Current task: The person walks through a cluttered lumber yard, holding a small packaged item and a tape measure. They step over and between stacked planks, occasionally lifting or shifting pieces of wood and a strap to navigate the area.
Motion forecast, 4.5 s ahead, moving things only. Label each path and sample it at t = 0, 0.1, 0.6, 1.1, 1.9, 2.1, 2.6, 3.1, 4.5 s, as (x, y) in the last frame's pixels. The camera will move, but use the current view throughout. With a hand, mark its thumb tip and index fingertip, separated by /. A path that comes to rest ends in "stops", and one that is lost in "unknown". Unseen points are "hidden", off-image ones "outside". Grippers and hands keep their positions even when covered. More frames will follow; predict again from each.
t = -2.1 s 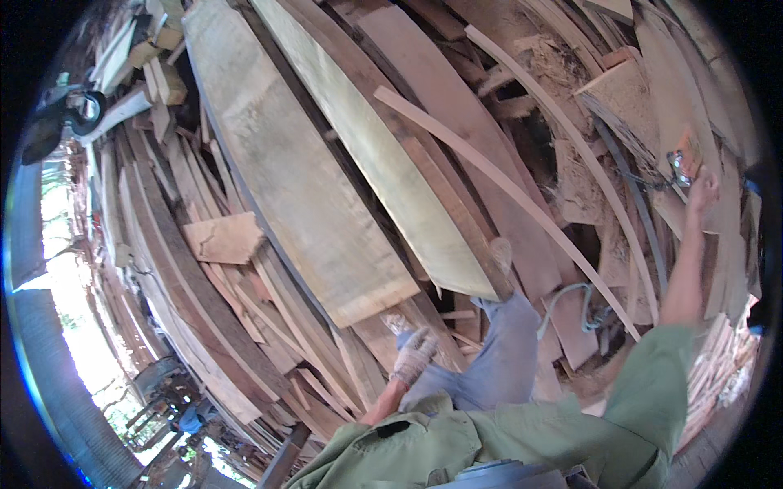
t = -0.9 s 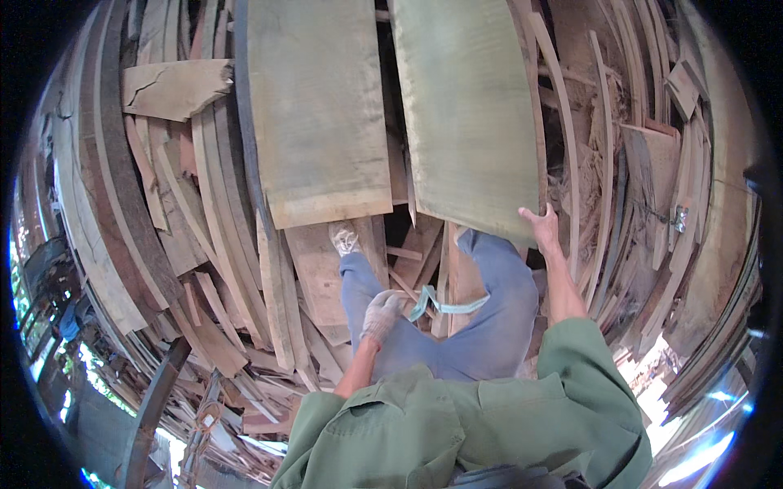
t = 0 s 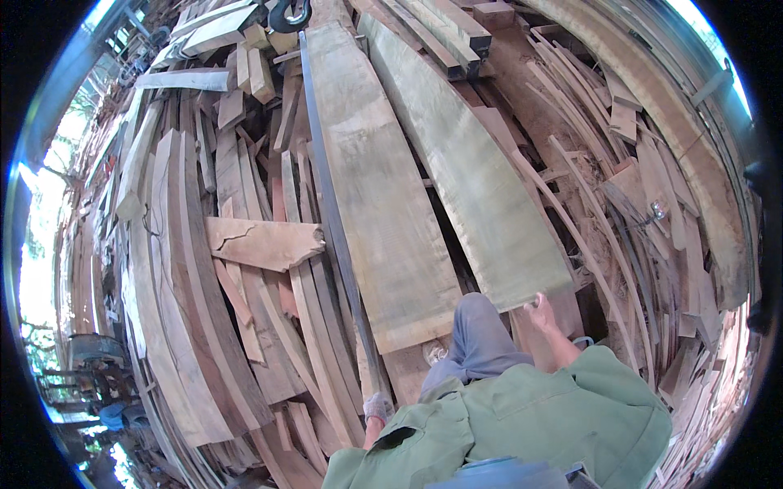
crane hook with pulley block: (288, 13) (288, 13) (288, 13) (263, 1) (227, 48) (221, 49) hidden hidden hidden
left hand: (386, 391)/(387, 392) (386, 387)/(387, 389) (337, 254)/(339, 257) (335, 24)/(320, 14) (294, 34)/(284, 26) (291, 41)/(279, 36) (277, 51)/(267, 53) (271, 35)/(268, 34) outside
right hand: (525, 307)/(539, 293) (517, 314)/(530, 302) (473, 227)/(479, 230) (451, 158)/(461, 163) (376, 59)/(384, 64) (370, 42)/(377, 46) (359, 43)/(366, 46) (347, 5)/(351, 9) outside

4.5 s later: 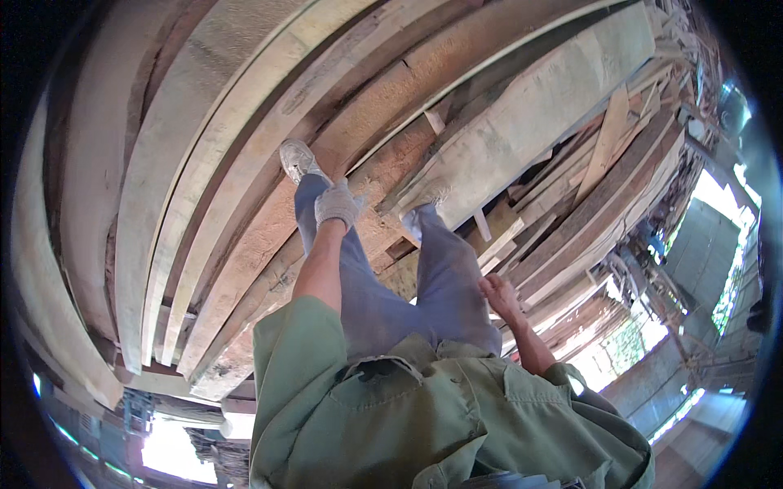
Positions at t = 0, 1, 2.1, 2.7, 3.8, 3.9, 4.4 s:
wide thin greenish wooden plank: (489, 64) (418, 106) (404, 119) (417, 110) (512, 145) stops
left hand: (364, 197)/(346, 186) (363, 150)/(353, 149) (366, 156)/(345, 157) (373, 144)/(357, 144) (475, 163)/(487, 158) (470, 178)/(481, 174) (409, 99)/(412, 91)
right hand: (485, 280)/(488, 281) (432, 297)/(436, 299) (342, 174)/(330, 179) (345, 174)/(334, 178) (480, 165)/(475, 160) (473, 187)/(467, 182) (442, 204)/(440, 201)

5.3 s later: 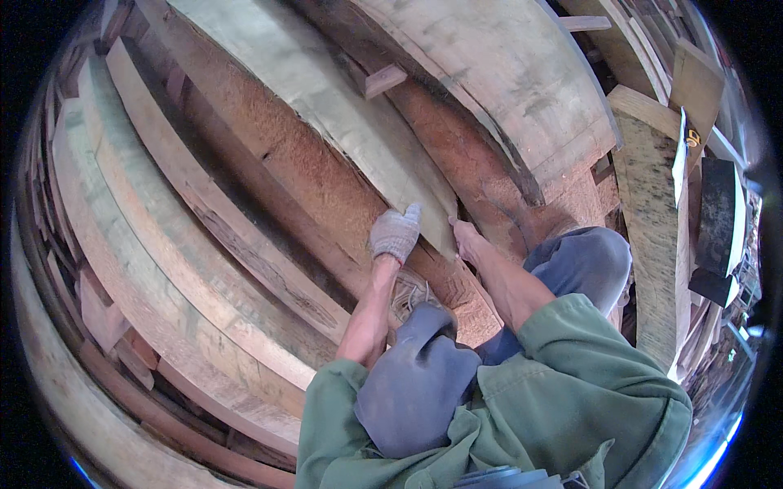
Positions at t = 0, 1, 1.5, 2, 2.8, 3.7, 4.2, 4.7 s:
wide thin greenish wooden plank: (321, 100) (305, 131) (245, 151) (195, 116) (232, 63) outside outside (427, 19)
left hand: (416, 205)/(401, 225) (390, 229)/(379, 254) (351, 259)/(351, 271) (316, 281)/(319, 291) (308, 291)/(314, 300) (486, 173)/(459, 231) (524, 18)/(489, 34) (431, 135)/(422, 154)
right hand: (448, 214)/(445, 228) (442, 242)/(441, 255) (416, 279)/(406, 280) (430, 204)/(440, 200) (402, 194)/(409, 190) (409, 171)/(389, 187) (497, 236)/(496, 247) (624, 118)/(617, 112)

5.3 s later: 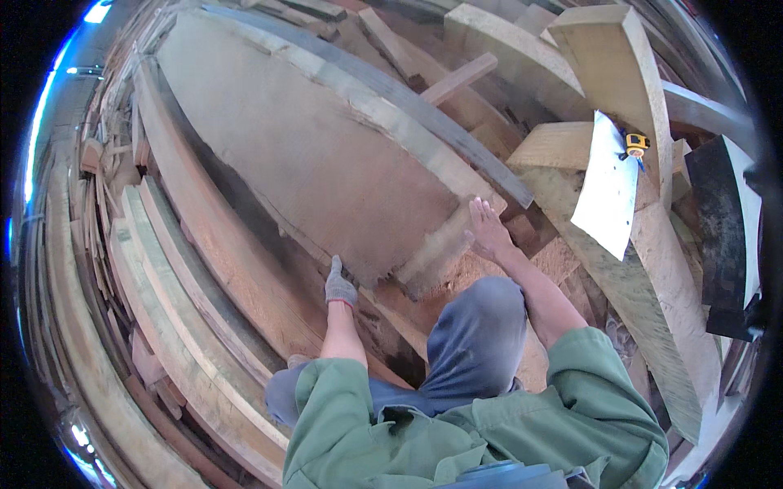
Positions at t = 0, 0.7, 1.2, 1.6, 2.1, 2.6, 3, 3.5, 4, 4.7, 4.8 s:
wide thin greenish wooden plank: (312, 149) (309, 136) (286, 127) (243, 132) (315, 106) stops
left hand: (335, 256)/(346, 254) (351, 234)/(363, 240) (367, 242)/(363, 256) (367, 264)/(360, 273) (216, 425)/(231, 427) (291, 468)/(310, 477) (77, 185)/(88, 190) (150, 242)/(174, 259) (120, 119)/(131, 119) (105, 90)/(104, 91) (104, 92)/(103, 93)
right hand: (467, 232)/(474, 202) (529, 340)/(545, 321) (503, 270)/(513, 246) (451, 311)/(461, 292) (510, 412)/(509, 396) (645, 222)/(633, 227) outside outside outside outside outside

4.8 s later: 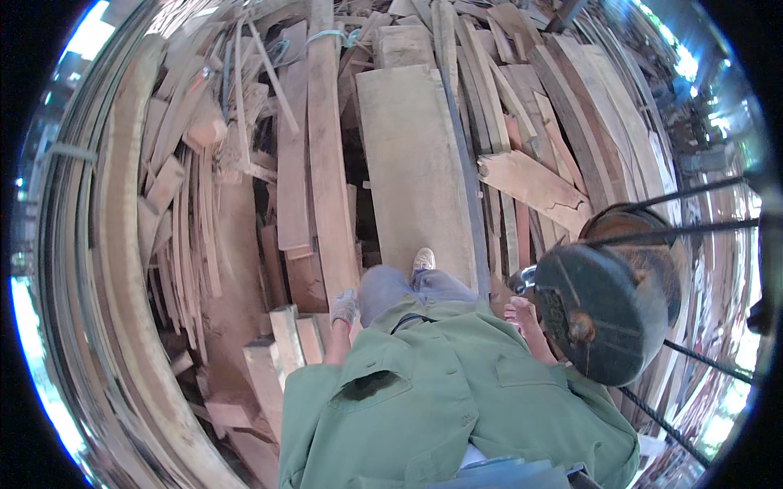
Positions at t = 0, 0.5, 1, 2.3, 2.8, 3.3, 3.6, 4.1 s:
left hand: (351, 287)/(354, 296) (295, 202)/(296, 209) (304, 108)/(303, 111) (401, 60)/(409, 65) (439, 33)/(442, 30) (442, 21)/(442, 18) (442, 19)/(444, 21) (434, 56)/(430, 57)
right hand: (518, 305)/(515, 306) (451, 263)/(450, 265) (450, 172)/(448, 176) outside/(379, 3) (342, 16)/(346, 19) (349, 26)/(357, 23) (355, 44)/(362, 40) (347, 82)/(342, 83)

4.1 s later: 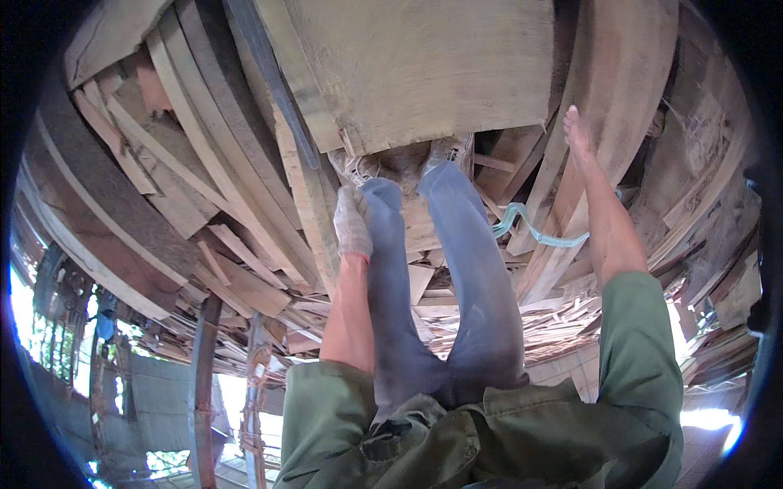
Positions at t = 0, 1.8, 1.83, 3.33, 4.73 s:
light teal lifting strap: (548, 240) (548, 240) (548, 240) (552, 241) (648, 448)
left hand: (341, 189)/(353, 185) (338, 149)/(348, 135) (338, 149)/(348, 136) (300, 269)/(305, 270) outside
right hand: (571, 105)/(566, 111) (565, 89)/(560, 95) (566, 90)/(563, 98) (543, 234)/(553, 233) (568, 485)/(512, 470)

